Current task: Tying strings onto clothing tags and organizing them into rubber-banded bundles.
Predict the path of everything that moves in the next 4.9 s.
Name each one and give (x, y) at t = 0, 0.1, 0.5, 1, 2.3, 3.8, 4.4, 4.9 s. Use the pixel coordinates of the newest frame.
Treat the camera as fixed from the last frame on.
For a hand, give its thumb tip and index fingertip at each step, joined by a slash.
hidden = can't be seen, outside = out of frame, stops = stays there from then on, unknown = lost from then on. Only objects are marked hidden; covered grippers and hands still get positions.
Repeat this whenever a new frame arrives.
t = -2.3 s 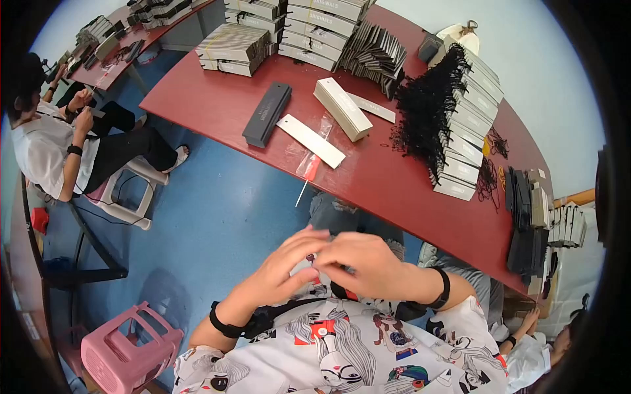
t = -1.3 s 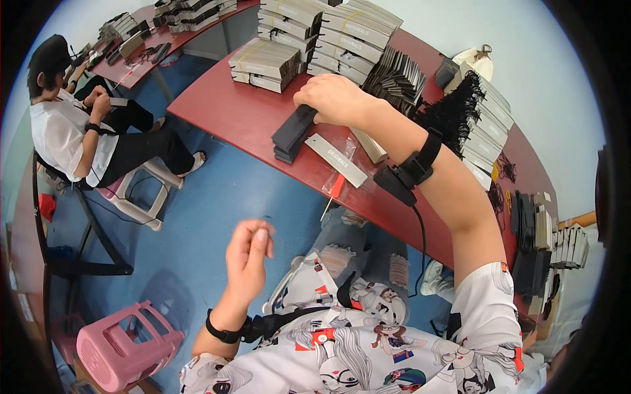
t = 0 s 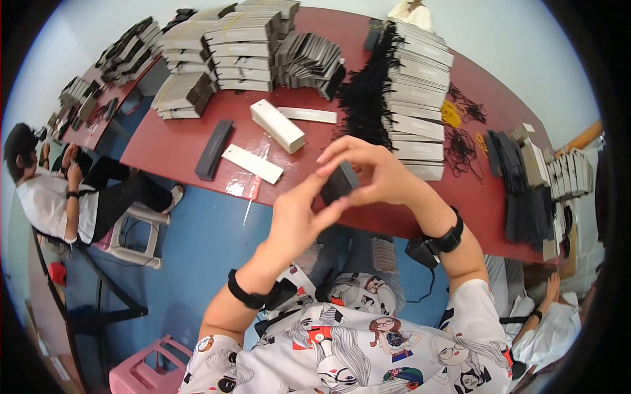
small bunch of black tags: (338, 184) (320, 224) (252, 230) (260, 225) (255, 209) stops
single gray tag: hidden hidden hidden hidden (284, 93) (273, 218) stops
black string loop: hidden hidden hidden hidden (232, 254) (259, 222) stops
left hand: (339, 204)/(329, 166) (330, 233)/(321, 194) (262, 237)/(251, 225) (267, 234)/(255, 218) (205, 241)/(221, 233) (255, 222)/(257, 221) (252, 221)/(256, 221) (254, 217)/(249, 214)
right hand: (340, 205)/(322, 175) (349, 208)/(326, 171) (335, 205)/(317, 185) (328, 212)/(315, 200) (287, 109)/(306, 101) (273, 229)/(285, 221) stops

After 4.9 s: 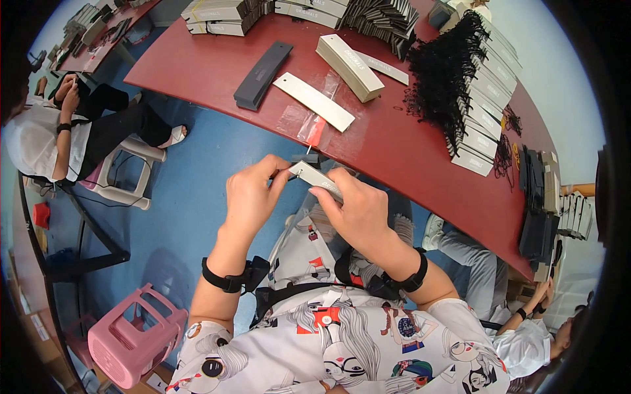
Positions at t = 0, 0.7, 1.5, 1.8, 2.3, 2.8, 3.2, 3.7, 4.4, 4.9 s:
single gray tag: (315, 179) (318, 178) (309, 186) (299, 203) (329, 215) (423, 170) (455, 161) (460, 170) (491, 134) (454, 85)
single black tag: hidden (291, 184) (304, 212) hidden hidden hidden hidden hidden hidden (462, 88)
black string loop: (294, 175) (293, 172) (290, 182) (288, 190) (312, 178) (423, 121) (454, 120) (474, 122) (495, 132) (481, 82)
left hand: (286, 170)/(282, 166) (284, 173)/(281, 168) (282, 196)/(286, 191) (279, 203)/(282, 190) (296, 197)/(301, 190) (401, 147)/(398, 137) (436, 132)/(433, 121) (444, 95)/(442, 116) (461, 105)/(455, 112) (422, 80)/(430, 67)
right hand: (314, 192)/(329, 182) (313, 192)/(330, 185) (297, 200)/(303, 199) (298, 215)/(311, 203) (356, 198)/(346, 183) (449, 109)/(436, 106) (475, 108)/(462, 109) (503, 108)/(490, 114) (530, 113)/(521, 125) (487, 89)/(454, 48)

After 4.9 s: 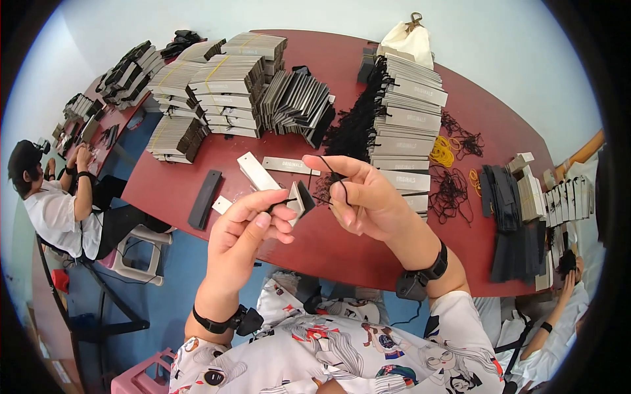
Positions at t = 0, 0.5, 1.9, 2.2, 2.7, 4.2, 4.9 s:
single gray tag: (297, 202) (303, 230) (334, 240) (316, 229) (317, 241) (413, 94) hidden
single black tag: (307, 200) hidden hidden hidden (322, 241) hidden hidden
black string loop: (331, 181) (306, 217) (297, 204) (264, 204) (247, 241) hidden hidden
left hand: (262, 214)/(276, 194) (291, 220)/(296, 214) (316, 239)/(312, 193) (280, 224)/(271, 184) (230, 234)/(239, 247) (201, 185)/(186, 159) (195, 209)/(189, 189)
right hand: (332, 190)/(302, 160) (309, 222)/(296, 210) (329, 181)/(320, 150) (322, 247)/(312, 234) (354, 239)/(364, 237) (436, 102)/(440, 94) (301, 217)/(303, 194)

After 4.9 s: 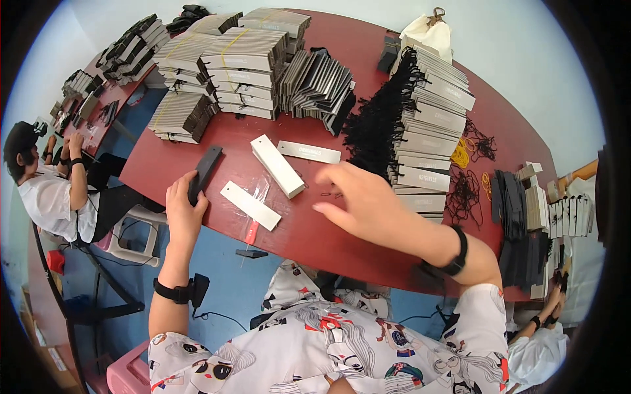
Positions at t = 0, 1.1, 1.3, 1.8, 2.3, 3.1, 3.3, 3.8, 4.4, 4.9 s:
thin stack of white tags: (250, 206) (267, 184) (278, 150) (284, 149) hidden hidden hidden hidden hidden hidden
thick stack of gray tags: (277, 165) (283, 148) (285, 157) (288, 156) (286, 153) stops
gray ORIGINALS tag: (310, 153) (319, 148) (320, 147) (317, 129) (284, 146) (287, 151) (287, 151) hidden hidden hidden
thick bundle of strung tags: hidden hidden hidden hidden hidden hidden hidden (450, 82) (437, 77) (436, 78)
left hand: (199, 193)/(193, 172) (252, 185)/(262, 167) (258, 155)/(271, 136) (268, 147)/(284, 131) (265, 161)/(283, 114) (320, 251)/(320, 214) (342, 229)/(339, 196) (386, 203)/(392, 169) (416, 92)/(398, 49) (415, 91)/(403, 52)
right hand: (320, 210)/(324, 186) (286, 166)/(304, 141) (311, 137)/(326, 130) (324, 141)/(338, 134) (290, 160)/(306, 146) (411, 221)/(420, 210) (420, 225)/(432, 207) (446, 169)/(461, 153) (440, 104)/(456, 56) (442, 105)/(439, 60)

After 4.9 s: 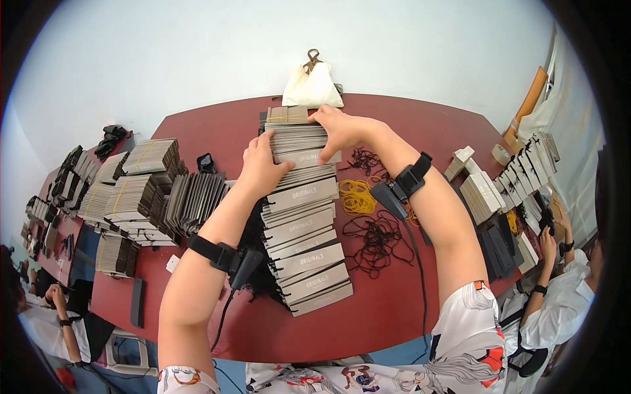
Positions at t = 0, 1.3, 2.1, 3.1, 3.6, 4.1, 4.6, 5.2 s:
thick bundle of strung tags: (302, 144) (393, 267) (396, 310) (393, 312) stops
tangle of black strings: (377, 242) (377, 242) (377, 242) (377, 242) (386, 216) stops
left hand: (290, 166)/(268, 131) (317, 281)/(257, 181) (335, 334)/(337, 313) (371, 335)/(381, 287) (376, 335)/(384, 287) (378, 335)/(382, 287) (381, 334)/(385, 287) (382, 333)/(385, 287)
right hand: (322, 165)/(309, 116) (450, 289)/(438, 198) (408, 325)/(407, 289) (383, 283)/(394, 243) (392, 216)/(390, 206) (376, 198)/(376, 184) (313, 190)/(309, 162) (312, 188)/(307, 167)

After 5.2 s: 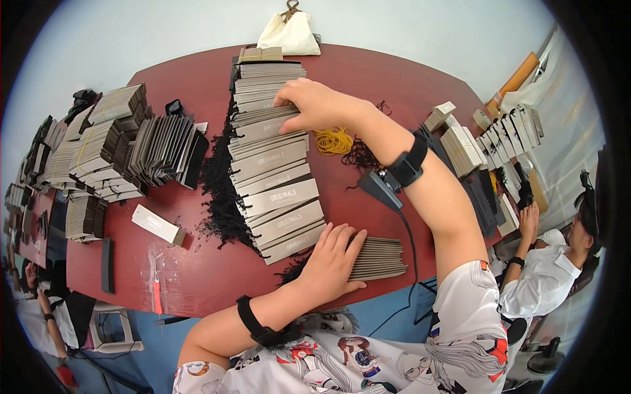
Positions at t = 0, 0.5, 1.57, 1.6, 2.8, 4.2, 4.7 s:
thick bundle of strung tags: (369, 259) (366, 257) (369, 256) (369, 255) (370, 247) (366, 258) (354, 255)
thin bundle of strung tags: (268, 116) (344, 74) (372, 225) (372, 224) hidden hidden hidden
left hand: (362, 283)/(364, 231) (360, 282)/(362, 231) (356, 284)/(363, 221) (356, 283)/(362, 221) (374, 279)/(372, 214) (341, 266)/(299, 184) (335, 297)/(344, 251)
right hand: (284, 124)/(279, 103) (378, 105)/(363, 65) (377, 280)/(379, 214) (376, 284)/(380, 211) (374, 275)/(375, 210) (394, 286)/(383, 207) (361, 293)/(364, 213)

